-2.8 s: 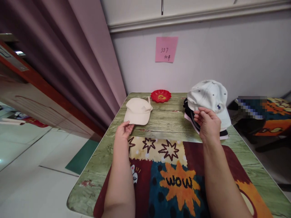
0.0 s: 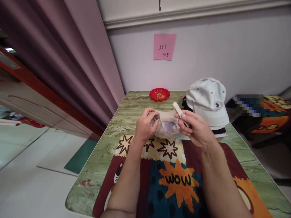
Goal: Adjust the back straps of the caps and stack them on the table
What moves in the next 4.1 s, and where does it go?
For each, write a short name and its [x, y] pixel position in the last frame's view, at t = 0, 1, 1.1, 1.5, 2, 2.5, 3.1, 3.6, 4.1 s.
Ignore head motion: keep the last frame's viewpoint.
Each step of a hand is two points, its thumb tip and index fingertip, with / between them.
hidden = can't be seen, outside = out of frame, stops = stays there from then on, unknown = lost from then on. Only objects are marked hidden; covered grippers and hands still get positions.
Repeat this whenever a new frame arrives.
left hand: [158, 120]/[160, 115] [163, 118]/[159, 117] [163, 118]/[159, 117] [162, 117]/[160, 118] [162, 117]/[160, 117] [163, 118]/[161, 118] [165, 120]/[163, 120] [167, 121]/[165, 121] [163, 120]/[160, 119]
right hand: [179, 115]/[175, 117] [170, 118]/[169, 120] [170, 118]/[168, 119] [169, 119]/[169, 122] [169, 119]/[169, 123] [167, 121]/[169, 125] [170, 123]/[173, 128] [168, 123]/[171, 128] [169, 123]/[171, 125]

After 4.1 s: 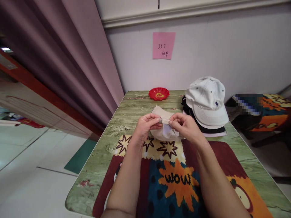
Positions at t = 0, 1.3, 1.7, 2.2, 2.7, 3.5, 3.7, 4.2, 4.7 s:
left hand: [162, 119]/[159, 119] [164, 123]/[162, 122] [164, 125]/[162, 122] [163, 126]/[161, 125] [165, 126]/[162, 119] [164, 125]/[160, 127] [157, 121]/[154, 123] [149, 116]/[150, 119] [149, 125]/[157, 117]
right hand: [169, 122]/[170, 124] [167, 125]/[168, 128] [168, 124]/[168, 127] [166, 124]/[166, 128] [164, 126]/[163, 127] [163, 126]/[163, 127] [165, 127]/[166, 128] [172, 130]/[171, 124] [179, 137]/[170, 127]

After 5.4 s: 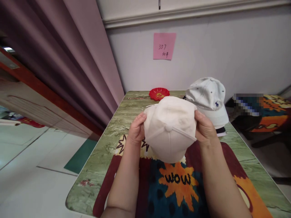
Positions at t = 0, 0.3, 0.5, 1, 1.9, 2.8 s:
beige baseball cap: [170, 128] [171, 130] [169, 130] [177, 122] [154, 97] [207, 98]
left hand: [148, 114]/[152, 113] [146, 112]/[155, 112] [146, 111]/[154, 109] [157, 119]/[159, 117] [149, 113]/[145, 107] [150, 113]/[150, 113]
right hand: [191, 111]/[183, 110] [190, 108]/[181, 108] [186, 111]/[180, 110] [197, 107]/[191, 102] [180, 112]/[180, 114] [223, 113]/[228, 114]

